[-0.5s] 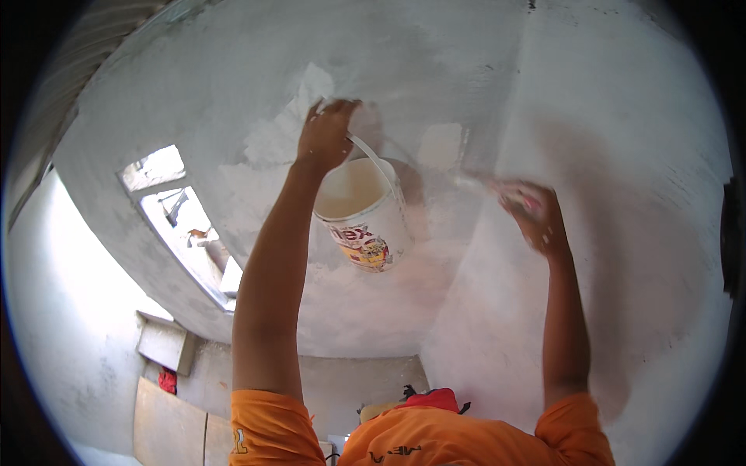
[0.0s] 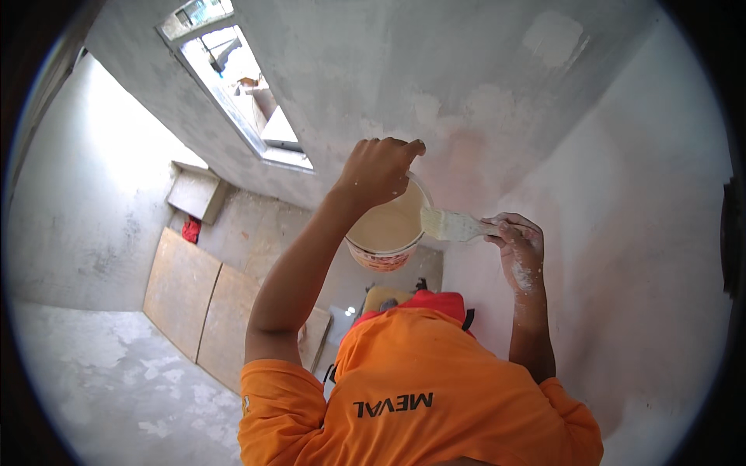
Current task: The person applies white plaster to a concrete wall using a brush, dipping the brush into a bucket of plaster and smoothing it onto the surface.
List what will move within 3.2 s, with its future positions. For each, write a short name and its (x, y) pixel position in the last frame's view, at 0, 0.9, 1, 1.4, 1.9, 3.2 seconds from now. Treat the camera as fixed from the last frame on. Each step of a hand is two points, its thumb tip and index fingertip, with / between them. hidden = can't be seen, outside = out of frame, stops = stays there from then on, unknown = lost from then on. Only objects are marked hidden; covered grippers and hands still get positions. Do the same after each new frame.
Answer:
white plaster bucket: (386, 224) (429, 261) (426, 254) (410, 245) (411, 271) (424, 269)
plaster-covered paintbrush: (462, 227) (440, 249) (441, 252) (426, 253) (430, 273) (442, 260)
left hand: (393, 170)/(416, 153) (419, 240)/(421, 226) (409, 233)/(411, 221) (393, 219)/(390, 206) (386, 239)/(391, 239) (401, 226)/(408, 221)
right hand: (502, 223)/(495, 218) (446, 257)/(444, 247) (444, 261)/(443, 253) (438, 271)/(434, 263) (429, 277)/(426, 270) (450, 267)/(444, 255)

